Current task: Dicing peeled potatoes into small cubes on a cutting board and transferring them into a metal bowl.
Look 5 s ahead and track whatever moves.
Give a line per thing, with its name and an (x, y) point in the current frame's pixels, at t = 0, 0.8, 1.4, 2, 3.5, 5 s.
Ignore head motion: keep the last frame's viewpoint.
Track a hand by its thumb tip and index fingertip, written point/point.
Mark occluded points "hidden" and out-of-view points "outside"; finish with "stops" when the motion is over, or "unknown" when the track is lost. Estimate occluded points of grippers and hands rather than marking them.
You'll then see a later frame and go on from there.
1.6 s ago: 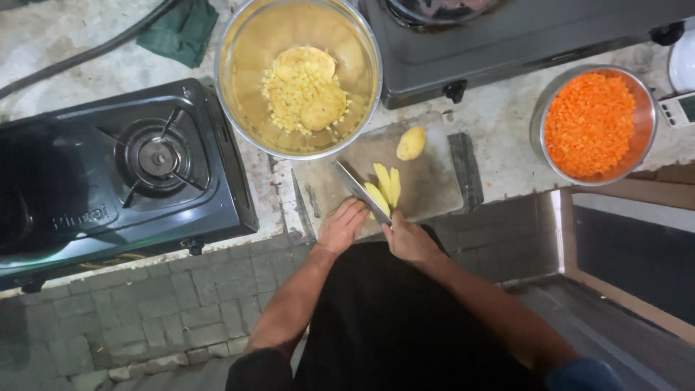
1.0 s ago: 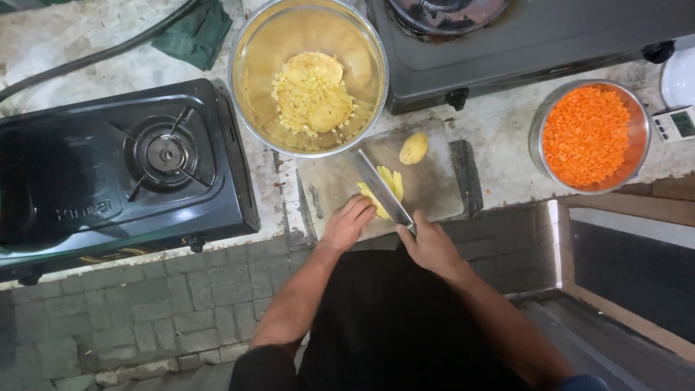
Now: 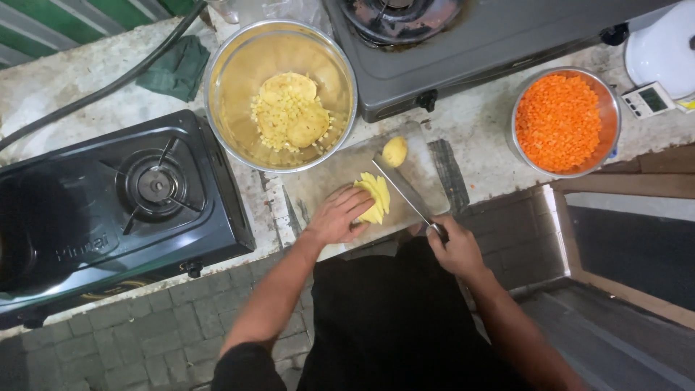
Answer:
steel cleaver with dark handle: (405, 192) (395, 204) (383, 193) (376, 205) (379, 199) (370, 192)
bunch of cut potato pieces: (374, 198) (366, 206) stops
left hand: (373, 222)/(377, 202) (362, 221)/(372, 193) (376, 216)/(355, 190) (377, 217)/(362, 191) (374, 220)/(360, 193) (370, 220)/(369, 214)
right hand: (431, 231)/(434, 221) (418, 238)/(421, 229) (400, 232)/(403, 226) (396, 241)/(400, 237) (401, 233)/(405, 228) (389, 224)/(399, 225)

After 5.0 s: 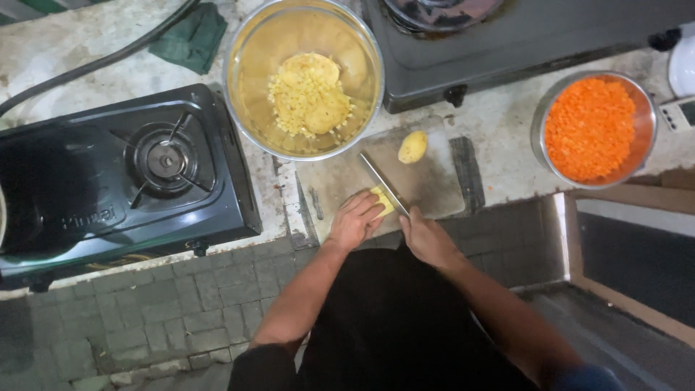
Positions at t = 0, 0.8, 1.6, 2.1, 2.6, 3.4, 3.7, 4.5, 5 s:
steel cleaver with dark handle: (386, 186) (385, 184) (380, 179) (382, 186) (379, 185) (379, 190) (377, 188) (377, 188) (372, 184)
right hand: (402, 220)/(412, 222) (401, 217)/(411, 222) (395, 210)/(405, 213) (402, 226)/(411, 225) (398, 221)/(402, 223) (398, 231)/(406, 233) (396, 221)/(400, 225) (395, 230)/(403, 225) (387, 217)/(393, 215)

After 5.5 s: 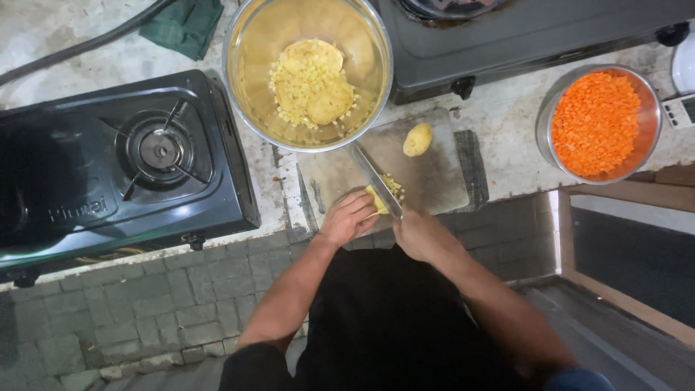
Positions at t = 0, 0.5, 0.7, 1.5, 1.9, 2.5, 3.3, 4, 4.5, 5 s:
steel cleaver with dark handle: (378, 181) (375, 179) (374, 177) (373, 181) (371, 176) (365, 182) (365, 183) (367, 179) (362, 187) (363, 187)
left hand: (377, 213)/(377, 210) (379, 212)/(378, 209) (377, 215)/(376, 210) (377, 212)/(375, 209) (378, 212)/(375, 210) (377, 212)/(374, 209) (377, 215)/(373, 207) (373, 216)/(369, 212) (372, 215)/(368, 211) (367, 208)/(363, 199)
right hand: (396, 223)/(403, 213) (392, 212)/(397, 220) (390, 204)/(396, 207) (387, 213)/(394, 218) (391, 205)/(396, 203) (389, 217)/(395, 207) (389, 216)/(394, 219) (388, 216)/(397, 218) (388, 224)/(393, 213) (387, 223)/(393, 219)

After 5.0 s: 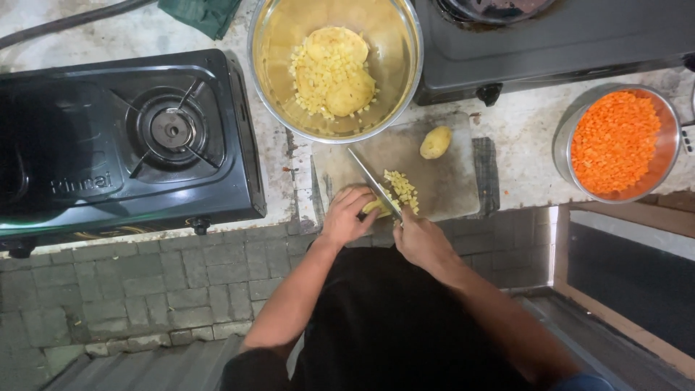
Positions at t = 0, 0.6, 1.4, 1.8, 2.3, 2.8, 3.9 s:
left hand: (380, 207)/(377, 199) (382, 212)/(376, 200) (383, 219)/(378, 210) (383, 219)/(377, 211) (382, 218)/(377, 209) (380, 222)/(375, 212) (378, 220)/(374, 215)
right hand: (399, 224)/(404, 221) (393, 218)/(398, 220) (397, 224)/(404, 221) (396, 225)/(401, 226) (388, 219)/(394, 210) (394, 227)/(399, 221) (390, 221)/(398, 220)

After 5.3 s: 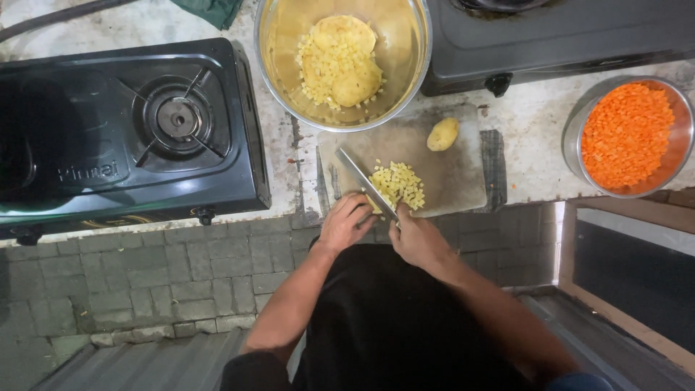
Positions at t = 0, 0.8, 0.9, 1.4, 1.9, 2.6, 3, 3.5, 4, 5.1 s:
steel cleaver with dark handle: (368, 185) (365, 182) (370, 181) (392, 176) (408, 160) (370, 69) (402, 79) (399, 102) (412, 124) (421, 190)
bunch of cut potato pieces: (395, 187) (398, 185) (399, 185) (406, 195) (391, 213) (391, 213) (391, 213) (391, 213) (391, 213) (411, 182)
left hand: (378, 214)/(374, 209) (376, 210)/(375, 207) (380, 206)/(378, 204) (370, 201)/(368, 196) (473, 264)/(491, 200) (437, 108)/(441, 38) (376, 107)/(322, 36) (437, 81)/(464, 37) (359, 30)/(370, 12) (428, 199)/(409, 152)
right hand: (394, 223)/(398, 219) (389, 216)/(395, 214) (393, 216)/(401, 216) (437, 225)/(440, 209) (474, 218)/(491, 218) (437, 123)/(458, 121) (455, 121)/(467, 122) (456, 119)/(458, 117) (471, 170)/(482, 168) (429, 230)/(421, 224)

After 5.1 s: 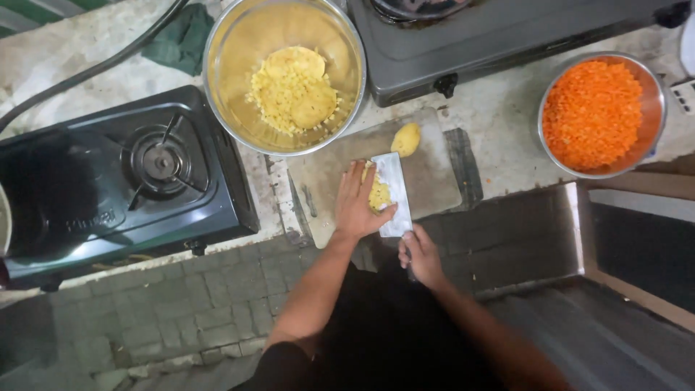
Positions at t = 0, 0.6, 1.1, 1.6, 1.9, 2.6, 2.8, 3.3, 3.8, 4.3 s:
steel cleaver with dark handle: (394, 198) (386, 194) (406, 182) (285, 120) (310, 160) (334, 140) (343, 131) (414, 200) (388, 203) (371, 198)
bunch of cut potato pieces: (378, 192) (377, 190) (391, 184) (261, 88) stops
left hand: (397, 206)/(370, 165) (387, 187)/(378, 175) (398, 186)/(395, 174) (273, 75)/(254, 65) (262, 61)/(263, 65) (330, 132)/(337, 97) (291, 101)/(275, 81) (359, 178)/(362, 155) (349, 202)/(346, 179) (365, 186)/(346, 162)
right hand: (407, 236)/(400, 231) (387, 234)/(384, 236) (398, 247)/(396, 242) (295, 171)/(293, 175) (343, 214)/(339, 209) (357, 161)/(350, 156) (371, 175)/(363, 165) (438, 232)/(434, 247) (403, 233)/(402, 244) (377, 233)/(374, 238)

